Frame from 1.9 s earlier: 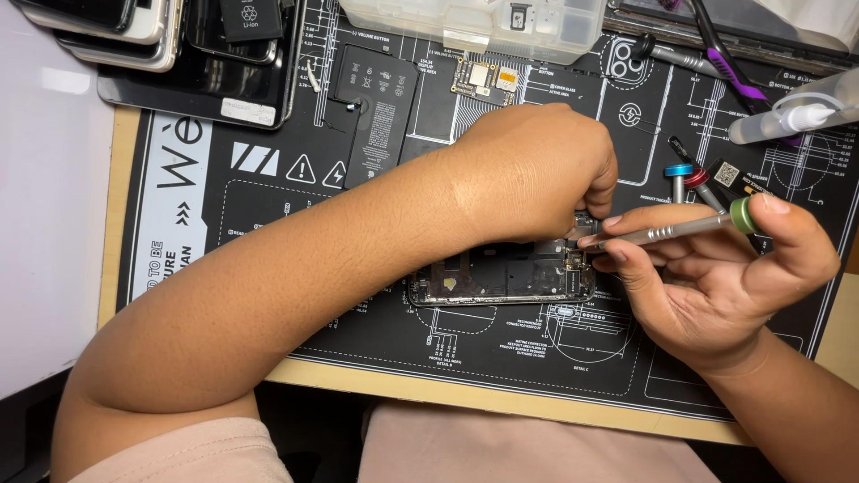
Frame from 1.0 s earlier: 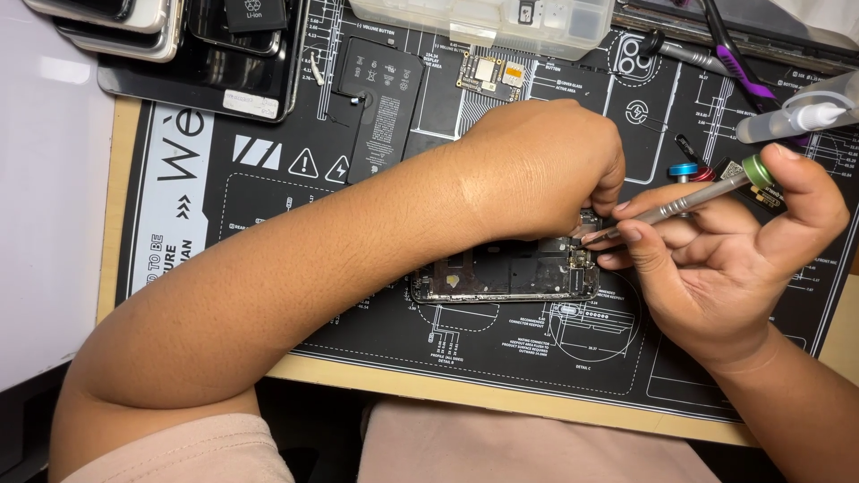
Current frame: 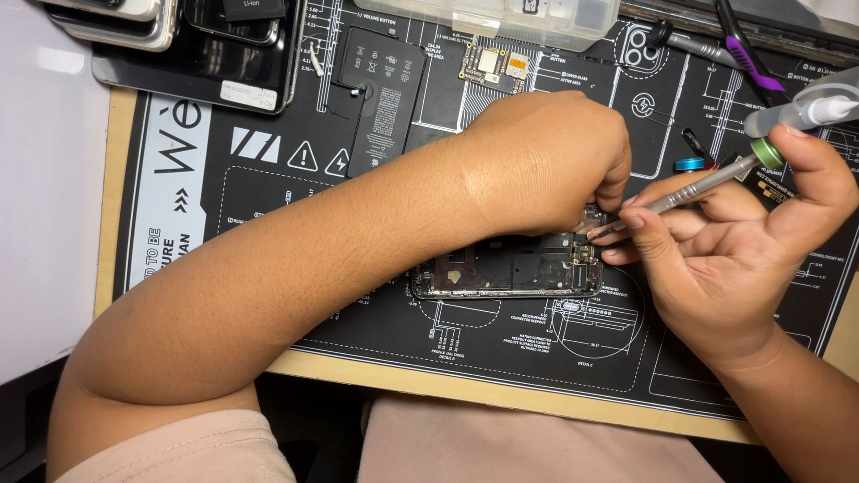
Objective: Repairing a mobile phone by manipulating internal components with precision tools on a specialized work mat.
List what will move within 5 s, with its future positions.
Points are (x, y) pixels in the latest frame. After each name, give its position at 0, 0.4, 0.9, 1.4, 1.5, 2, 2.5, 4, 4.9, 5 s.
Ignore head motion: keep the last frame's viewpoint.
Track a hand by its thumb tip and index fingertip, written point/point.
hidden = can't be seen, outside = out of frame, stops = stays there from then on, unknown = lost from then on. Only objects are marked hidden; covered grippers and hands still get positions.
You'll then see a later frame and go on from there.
green-capped precision screwdriver: (689, 192) (685, 190) (685, 184) (689, 184) (690, 184) (692, 186) (691, 214) (651, 261) stops
left hand: (577, 207)/(604, 213) (583, 217)/(598, 211) (578, 201)/(597, 216) (581, 202)/(598, 213) (580, 203)/(598, 214) (578, 201)/(601, 214) (576, 212)/(598, 212) (564, 202)/(597, 210) (562, 193)/(600, 212) (560, 192)/(599, 211)
right hand: (638, 209)/(766, 145) (639, 210)/(765, 140) (639, 205)/(763, 129) (639, 203)/(767, 128) (638, 202)/(763, 132) (637, 203)/(769, 134) (632, 224)/(775, 179) (616, 273)/(724, 276) (627, 267)/(727, 267) (622, 265)/(728, 265)

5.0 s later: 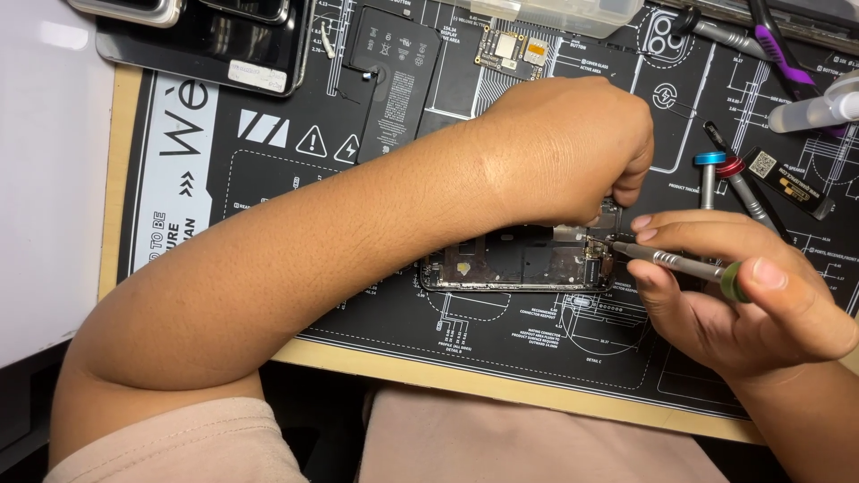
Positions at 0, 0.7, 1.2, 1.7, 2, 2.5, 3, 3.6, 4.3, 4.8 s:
green-capped precision screwdriver: (674, 262) (677, 259) (680, 257) (676, 262) (678, 262) (767, 383) (632, 307) (621, 298) (613, 309) (632, 316)
blue-capped precision screwdriver: (707, 184) (707, 184) (707, 184) (707, 184) (707, 184) (707, 184) (707, 184) (712, 205) (694, 209) (696, 209)
right hand: (642, 262)/(763, 265) (649, 261)/(737, 243) (655, 264)/(770, 259) (641, 254)/(742, 246) (650, 258)/(769, 272) (704, 317)/(730, 310) (616, 286)/(602, 244) (608, 275)/(605, 244) (603, 281)/(601, 248) (603, 278)/(616, 238)

